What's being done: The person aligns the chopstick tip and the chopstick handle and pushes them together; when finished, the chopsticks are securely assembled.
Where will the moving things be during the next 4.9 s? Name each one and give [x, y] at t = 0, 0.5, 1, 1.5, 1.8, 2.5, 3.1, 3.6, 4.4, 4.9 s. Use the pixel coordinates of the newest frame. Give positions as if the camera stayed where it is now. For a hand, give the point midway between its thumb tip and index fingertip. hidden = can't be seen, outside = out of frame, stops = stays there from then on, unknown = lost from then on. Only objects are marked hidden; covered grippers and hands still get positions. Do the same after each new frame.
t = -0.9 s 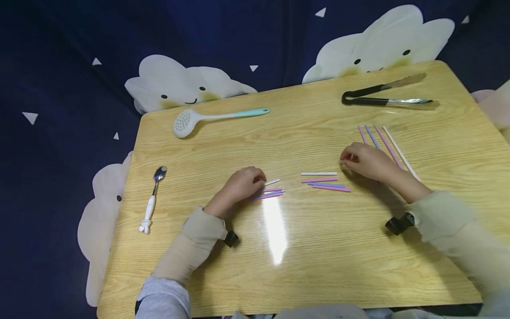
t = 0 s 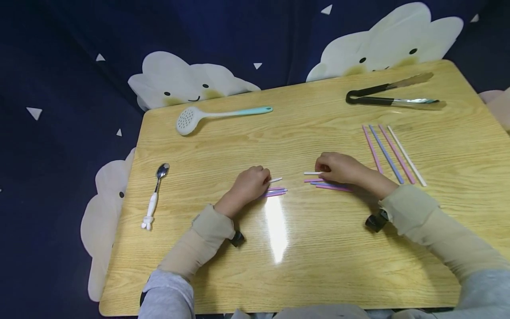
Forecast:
white chopstick tip: [273, 181] [269, 170] [270, 157] [269, 148] [273, 146] [278, 146] [283, 145] stops
white chopstick handle: [316, 173] [318, 165] [323, 150] [329, 141] [330, 139] [326, 139] [324, 140] [322, 141] [315, 143] [315, 144]
left hand: [270, 181] [266, 172] [268, 159] [267, 152] [269, 150] [275, 148] [280, 147] [283, 148] stops
right hand: [321, 175] [323, 166] [326, 152] [331, 142] [333, 141] [330, 141] [328, 142] [325, 142] [324, 145] [321, 145]

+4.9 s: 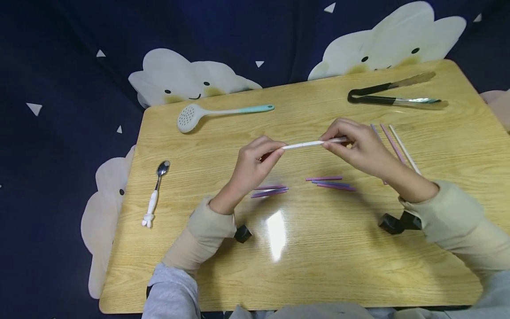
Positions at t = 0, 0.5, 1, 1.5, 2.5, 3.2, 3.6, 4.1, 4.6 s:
white chopstick tip: [287, 147] [292, 145] [294, 146] [342, 114] [365, 130] stops
white chopstick handle: [320, 143] [325, 141] [328, 140] [360, 136] [381, 175] stops
pink chopstick tip: [269, 187] [269, 187] [269, 187] [269, 187] [269, 187] [274, 187] [274, 186] [272, 174] [270, 157]
pink chopstick handle: [324, 179] [324, 179] [324, 179] [324, 179] [324, 179] [324, 179] [323, 179] [324, 169] [329, 147]
left hand: [287, 149] [288, 148] [285, 139] [273, 145] [272, 171] [271, 188] [269, 185] [267, 176] [266, 159]
right hand: [324, 144] [326, 142] [344, 138] [369, 146] [370, 157] [332, 177] [330, 178] [330, 169] [332, 149]

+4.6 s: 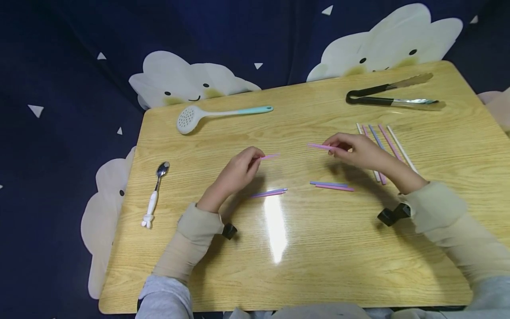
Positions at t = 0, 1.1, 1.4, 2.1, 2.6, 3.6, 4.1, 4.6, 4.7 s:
pink chopstick tip: [267, 158] [276, 145] [281, 146] [281, 148] [279, 150] [279, 146] [311, 110] [345, 119] [348, 125]
pink chopstick handle: [326, 147] [328, 139] [325, 140] [322, 142] [319, 143] [319, 142] [341, 129] [357, 142] [359, 147]
left hand: [264, 159] [275, 147] [279, 148] [282, 150] [283, 151] [285, 146] [266, 137] [265, 153] [265, 155]
right hand: [330, 149] [331, 141] [328, 141] [323, 143] [321, 146] [327, 144] [352, 137] [363, 151] [365, 154]

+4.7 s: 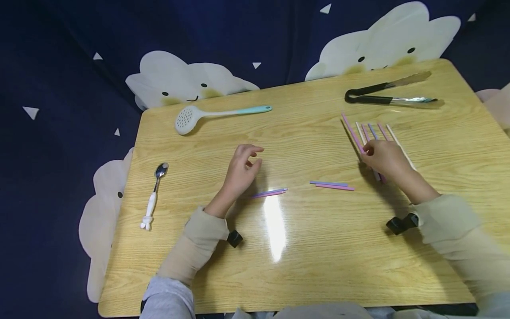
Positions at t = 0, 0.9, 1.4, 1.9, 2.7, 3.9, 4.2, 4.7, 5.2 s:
pink chopstick tip: [347, 124] [355, 131] stops
pink chopstick handle: [359, 146] [371, 175] stops
blue chopstick tip: [270, 191] [270, 191] [274, 191] [273, 192] [270, 169] [283, 149] stops
blue chopstick handle: [328, 183] [328, 183] [326, 183] [327, 184] [335, 155] [326, 144] [326, 143] [324, 144] [322, 146]
left hand: [265, 155] [271, 181] [270, 194] [268, 194] [266, 170] [278, 150] stops
right hand: [364, 153] [356, 159] [330, 185] [333, 185] [339, 156] [328, 145] [328, 144] [327, 146] [324, 148]

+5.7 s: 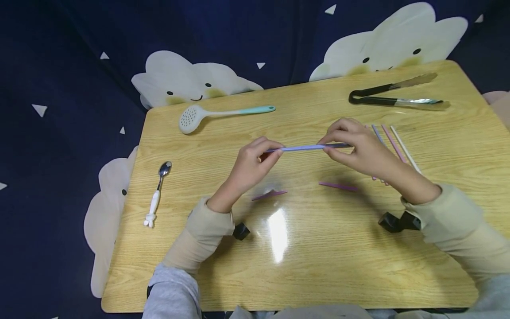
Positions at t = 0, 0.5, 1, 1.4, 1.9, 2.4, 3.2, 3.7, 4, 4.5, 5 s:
blue chopstick tip: [285, 149] [299, 134] [346, 123] [352, 130] stops
blue chopstick handle: [324, 146] [335, 142] [358, 146] [361, 151] [365, 173] stops
pink chopstick tip: [270, 195] [270, 195] [270, 195] [270, 195] [270, 195] [275, 194] [273, 186] [270, 162] [272, 152] [280, 147] [286, 147]
pink chopstick handle: [338, 186] [338, 186] [338, 186] [338, 186] [338, 186] [332, 185] [335, 179] [339, 155] [337, 150] [335, 144] [330, 143]
left hand: [285, 150] [271, 142] [267, 158] [267, 166] [268, 178] [273, 194] [268, 189] [264, 165] [265, 153] [276, 149] [281, 148]
right hand: [326, 148] [344, 145] [364, 153] [367, 157] [364, 161] [335, 186] [336, 181] [338, 156] [337, 149] [335, 144] [333, 142]

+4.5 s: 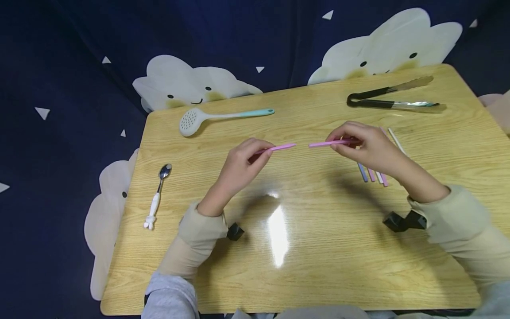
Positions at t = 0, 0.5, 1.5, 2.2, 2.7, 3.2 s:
pink chopstick tip: [278, 148] [284, 147] [285, 147] [286, 148] [285, 145] [306, 130]
pink chopstick handle: [330, 143] [327, 141] [323, 143] [322, 144] [319, 142] [334, 144]
left hand: [275, 151] [280, 150] [283, 150] [285, 149] [283, 146] [260, 135]
right hand: [333, 145] [331, 144] [326, 146] [327, 146] [329, 143] [344, 149]

